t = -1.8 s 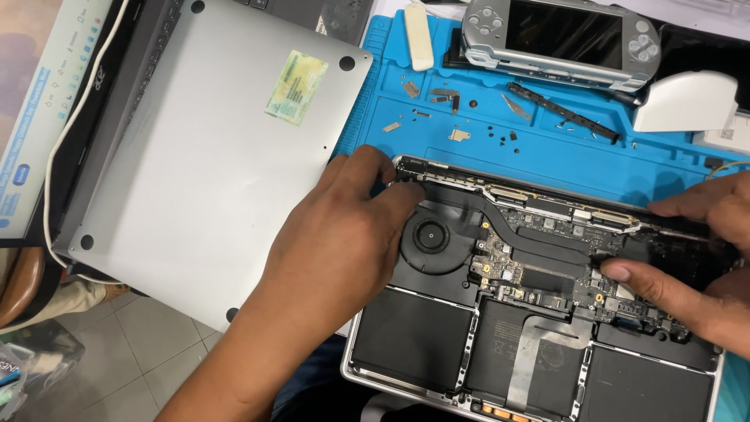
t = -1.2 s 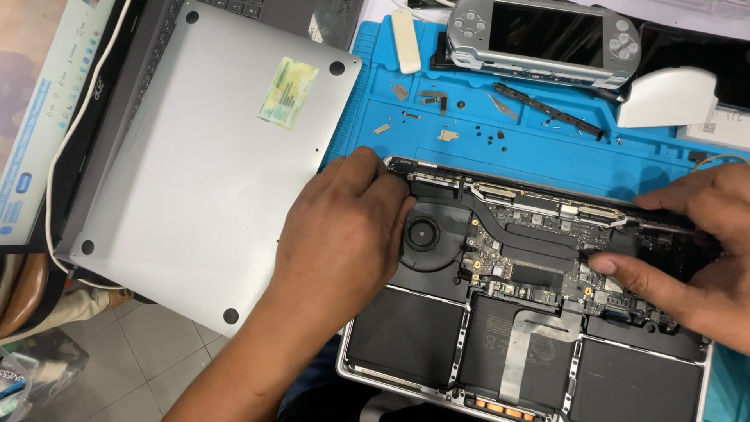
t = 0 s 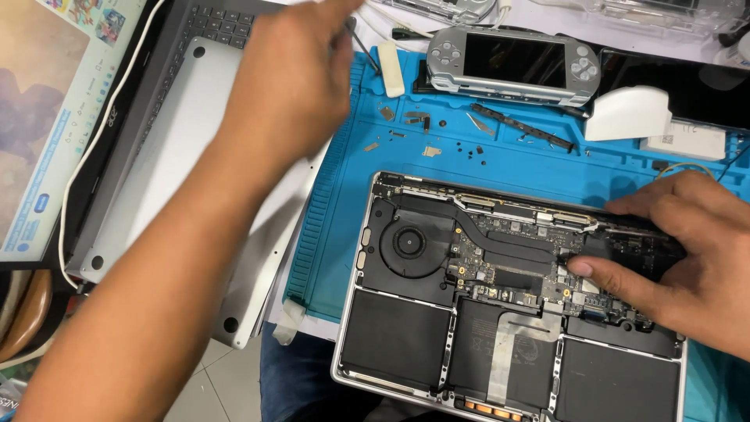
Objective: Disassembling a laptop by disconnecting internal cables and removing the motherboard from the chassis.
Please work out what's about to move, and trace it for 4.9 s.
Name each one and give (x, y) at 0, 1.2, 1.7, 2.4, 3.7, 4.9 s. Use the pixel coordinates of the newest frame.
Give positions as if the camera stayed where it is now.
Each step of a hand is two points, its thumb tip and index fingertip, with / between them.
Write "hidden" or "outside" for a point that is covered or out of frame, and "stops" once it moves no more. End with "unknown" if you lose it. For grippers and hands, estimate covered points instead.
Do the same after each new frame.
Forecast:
left hand: (337, 39)/outside (437, 263)/(419, 198) (438, 264)/(421, 196) (466, 294)/(453, 237) (458, 293)/(465, 241) (441, 290)/(459, 229)
right hand: (583, 270)/(613, 208) (619, 272)/(653, 216) (595, 288)/(627, 218) (595, 290)/(627, 217) stops

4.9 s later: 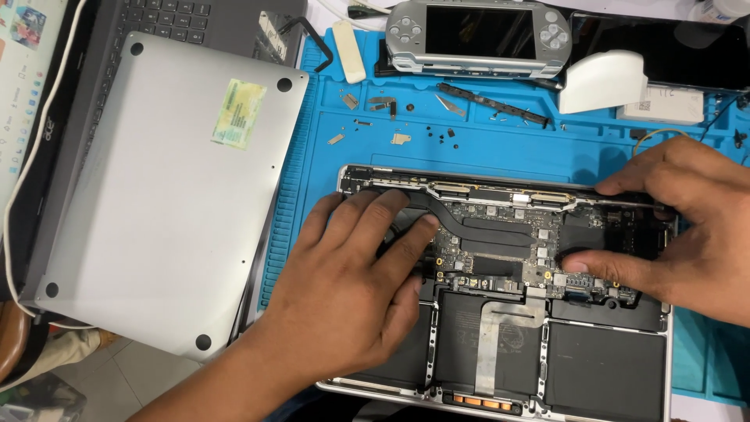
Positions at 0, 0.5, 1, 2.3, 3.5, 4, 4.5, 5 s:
left hand: (417, 288)/(431, 222) (416, 286)/(433, 236) (412, 285)/(434, 235) (429, 287)/(434, 239) (417, 285)/(436, 238) (417, 255)/(439, 247) (424, 252)/(408, 255) (422, 258)/(402, 260)

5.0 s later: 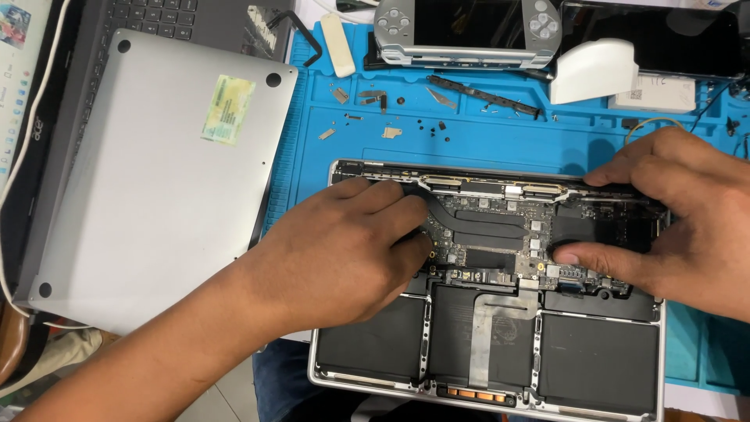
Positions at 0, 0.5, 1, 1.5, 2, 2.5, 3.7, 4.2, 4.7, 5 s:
left hand: (415, 250)/(395, 253) (414, 249)/(393, 257) (409, 264)/(401, 247) (403, 262)/(417, 237) (408, 260)/(415, 238) (390, 252)/(396, 256) (393, 248)/(400, 253) (419, 284)/(414, 243) (427, 293)/(436, 238) (428, 288)/(430, 244)

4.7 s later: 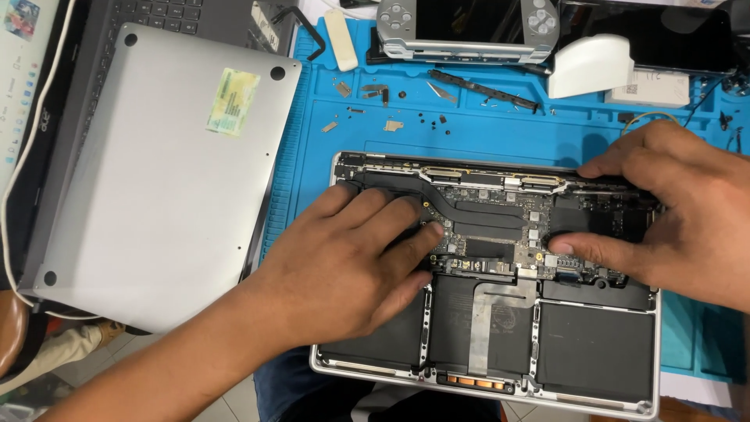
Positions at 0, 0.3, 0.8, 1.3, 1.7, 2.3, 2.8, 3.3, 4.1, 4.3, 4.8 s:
left hand: (428, 281)/(437, 228) (429, 277)/(431, 233) (413, 277)/(418, 250) (424, 274)/(421, 247) (412, 239)/(402, 261) (419, 259)/(413, 249) (418, 256)/(413, 253) (418, 253)/(410, 257) (399, 250)/(420, 237) (398, 245)/(424, 238) (407, 246)/(422, 242)

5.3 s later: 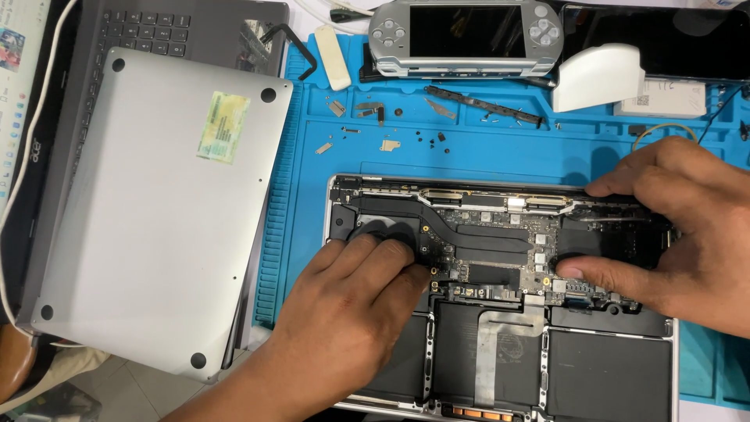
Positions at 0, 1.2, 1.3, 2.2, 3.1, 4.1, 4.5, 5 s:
left hand: (407, 278)/(423, 269) (404, 290)/(420, 281) (413, 295)/(421, 278) (408, 294)/(419, 284) (419, 308)/(425, 279) (421, 305)/(422, 279) (423, 298)/(415, 280) (429, 286)/(411, 281)

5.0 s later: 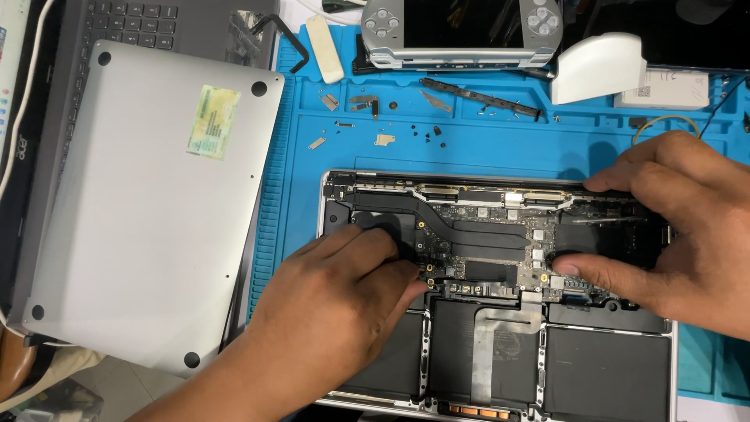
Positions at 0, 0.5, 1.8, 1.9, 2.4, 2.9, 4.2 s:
left hand: (425, 284)/(406, 278) (427, 289)/(404, 288) (433, 314)/(422, 276) (432, 313)/(424, 275) (426, 301)/(421, 274) (407, 291)/(418, 283) (413, 307)/(422, 276)
right hand: (569, 273)/(597, 182) (569, 274)/(597, 182) (488, 294)/(466, 263) (487, 294)/(466, 263) (498, 283)/(482, 249) (502, 279)/(481, 250) (494, 281)/(475, 250)

